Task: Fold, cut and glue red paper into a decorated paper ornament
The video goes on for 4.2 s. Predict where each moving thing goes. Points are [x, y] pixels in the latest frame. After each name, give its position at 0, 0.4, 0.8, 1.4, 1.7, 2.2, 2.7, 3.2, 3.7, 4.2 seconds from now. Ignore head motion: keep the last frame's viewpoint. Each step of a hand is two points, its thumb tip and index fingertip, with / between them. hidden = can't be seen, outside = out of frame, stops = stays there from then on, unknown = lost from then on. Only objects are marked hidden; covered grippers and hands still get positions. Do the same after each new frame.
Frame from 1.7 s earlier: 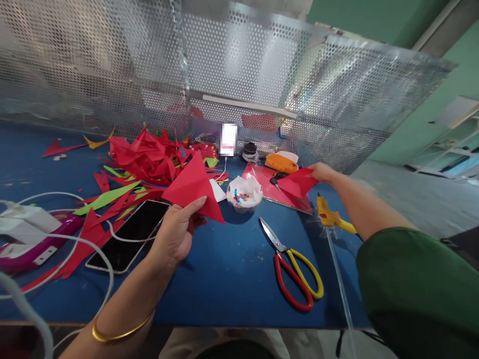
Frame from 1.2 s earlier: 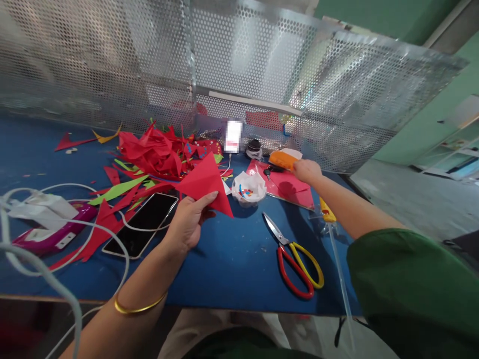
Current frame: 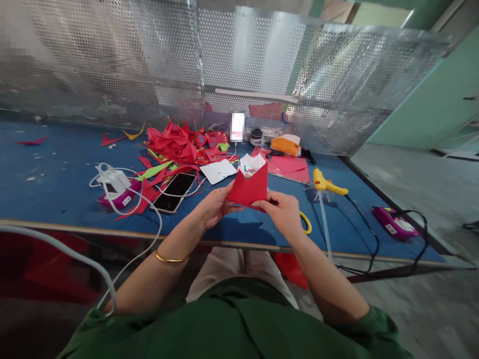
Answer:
red triangular paper sheet: [250, 189] [251, 209] [248, 212] [250, 196] [257, 194] [242, 198] [241, 211] stops
scissors with red and yellow handles: [303, 220] [303, 220] [303, 220] [303, 220] [303, 220] [303, 220] [282, 208] [287, 197] stops
left hand: [241, 182]/[246, 188] [251, 209]/[251, 204] [249, 201]/[248, 202] [247, 186]/[246, 186] [251, 184]/[251, 192] [227, 203]/[235, 183] [230, 224]/[240, 217] [237, 223]/[243, 218] [235, 224]/[239, 222] [231, 213]/[229, 218]
right hand: [252, 199]/[261, 209] [266, 190]/[270, 205] [261, 210]/[258, 205] [279, 208]/[277, 206] [270, 199]/[267, 198] [256, 208]/[245, 199] [284, 218]/[283, 210] [294, 204]/[293, 199] [259, 222]/[253, 215] [256, 213]/[259, 209]

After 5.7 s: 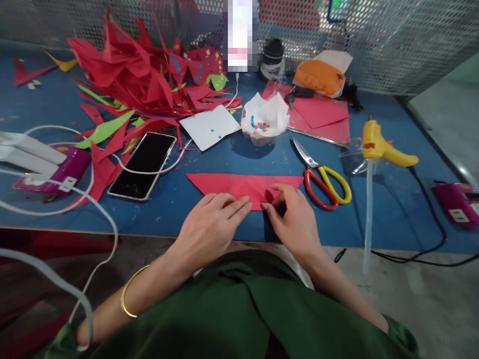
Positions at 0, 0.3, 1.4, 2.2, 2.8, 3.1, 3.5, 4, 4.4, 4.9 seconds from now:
red triangular paper sheet: [245, 189] [247, 190] [245, 194] [243, 194] [248, 184] [247, 187] [242, 159] [245, 164] [243, 161] [245, 169]
scissors with red and yellow handles: [318, 174] [318, 174] [318, 174] [318, 174] [318, 174] [318, 174] [309, 168] [336, 177] [324, 213] [315, 212]
left hand: [241, 219]/[253, 205] [251, 232]/[254, 207] [226, 235]/[226, 210] [264, 166]/[251, 169] [260, 177]/[258, 173] [261, 176]/[259, 170] [248, 152]/[244, 148] [252, 165]/[251, 154] [249, 161]/[250, 147] [251, 168]/[251, 155]
right hand: [266, 202]/[268, 190] [270, 202]/[273, 190] [268, 225]/[262, 207] [280, 204]/[266, 192] [287, 200]/[270, 191] [287, 198]/[270, 188] [326, 184]/[320, 177] [319, 192]/[324, 166] [320, 234]/[308, 201] [315, 231]/[289, 210]

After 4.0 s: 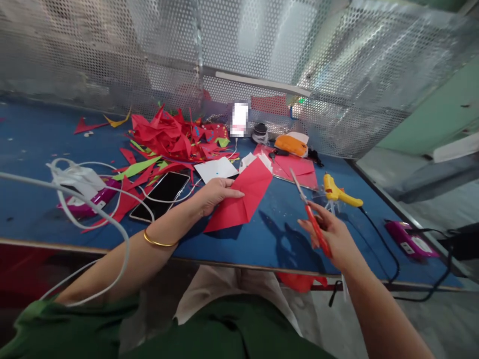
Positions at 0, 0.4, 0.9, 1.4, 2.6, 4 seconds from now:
scissors with red and yellow handles: [309, 210] [301, 235] [293, 232] [290, 233] [289, 237] [287, 238]
right hand: [297, 220]/[301, 203] [298, 247]/[291, 227] [291, 240]/[277, 234] [285, 243]/[275, 237] [280, 244]/[271, 235] [279, 248]/[270, 233]

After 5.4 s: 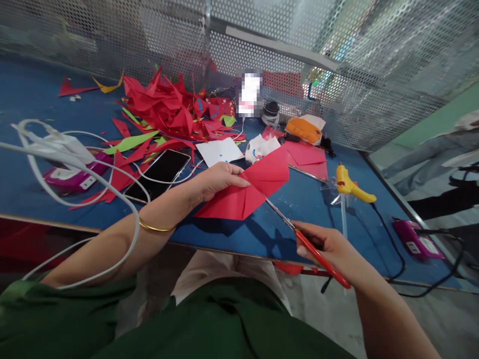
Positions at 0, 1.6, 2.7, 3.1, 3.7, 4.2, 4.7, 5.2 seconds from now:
red triangular paper sheet: [248, 190] [238, 217] [241, 215] [242, 216] [242, 216] [245, 215] [248, 212] [248, 202]
scissors with red and yellow handles: [299, 234] [304, 204] stops
left hand: [253, 187]/[253, 182] [239, 213]/[239, 203] [242, 210]/[239, 213] [243, 210]/[239, 213] [241, 210]/[239, 212] [244, 210]/[248, 209] [239, 226]/[249, 217] [239, 226]/[246, 222]
right hand: [291, 248]/[281, 227] [259, 221]/[251, 219] [272, 213]/[275, 207] [263, 215]/[261, 213] [262, 212]/[262, 215] [262, 212]/[262, 216] [271, 214]/[268, 212] [249, 231]/[245, 210]

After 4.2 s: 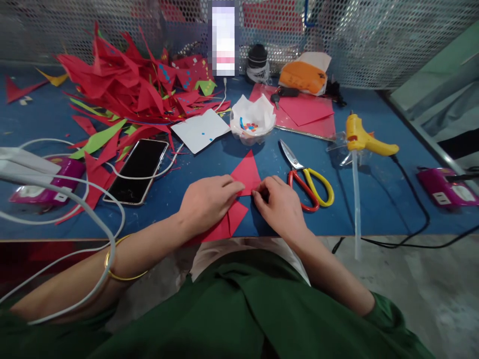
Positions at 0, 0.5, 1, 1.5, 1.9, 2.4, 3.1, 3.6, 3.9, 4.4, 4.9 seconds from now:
red triangular paper sheet: [238, 197] [241, 194] [237, 183] [237, 180] [237, 182] [236, 186] [238, 189] [239, 189] [238, 188] [236, 187] [235, 193]
left hand: [235, 193]/[240, 190] [232, 211]/[243, 198] [233, 210]/[239, 205] [231, 201]/[233, 199] [228, 210]/[234, 204] [226, 209]/[236, 203] [233, 210]/[238, 199] [233, 210]/[239, 199] [232, 210]/[237, 202] [230, 209]/[237, 202] [230, 191]/[229, 198]
right hand: [257, 191]/[257, 195] [266, 191]/[263, 190] [244, 214]/[234, 193] [248, 204]/[236, 191] [230, 216]/[231, 194] [239, 219]/[240, 194] [243, 224]/[248, 193] [247, 225]/[253, 194] [245, 212]/[244, 190] [249, 200]/[240, 192] [242, 193]/[242, 194]

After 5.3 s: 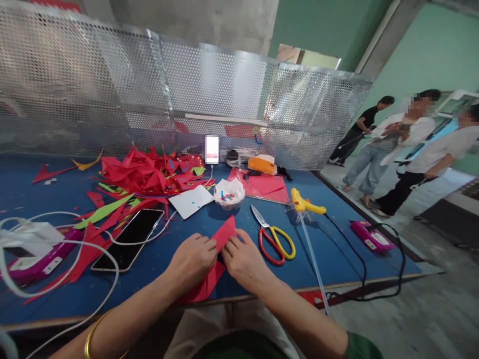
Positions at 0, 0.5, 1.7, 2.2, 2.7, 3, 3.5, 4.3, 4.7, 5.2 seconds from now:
red triangular paper sheet: [218, 255] [219, 251] [223, 245] stops
left hand: [215, 249]/[212, 261] [214, 249]/[212, 261] [210, 260]/[211, 248] [211, 266]/[215, 261] [210, 264]/[213, 262] [210, 260]/[210, 261] [210, 253]/[211, 255] [202, 250]/[202, 255] [193, 249]/[195, 248] [203, 250]/[202, 254]
right hand: [223, 252]/[224, 256] [230, 249]/[231, 254] [238, 260]/[232, 252] [232, 269]/[229, 265] [230, 266]/[229, 262] [228, 249]/[223, 252] [224, 248]/[221, 251] [224, 246]/[225, 250] stops

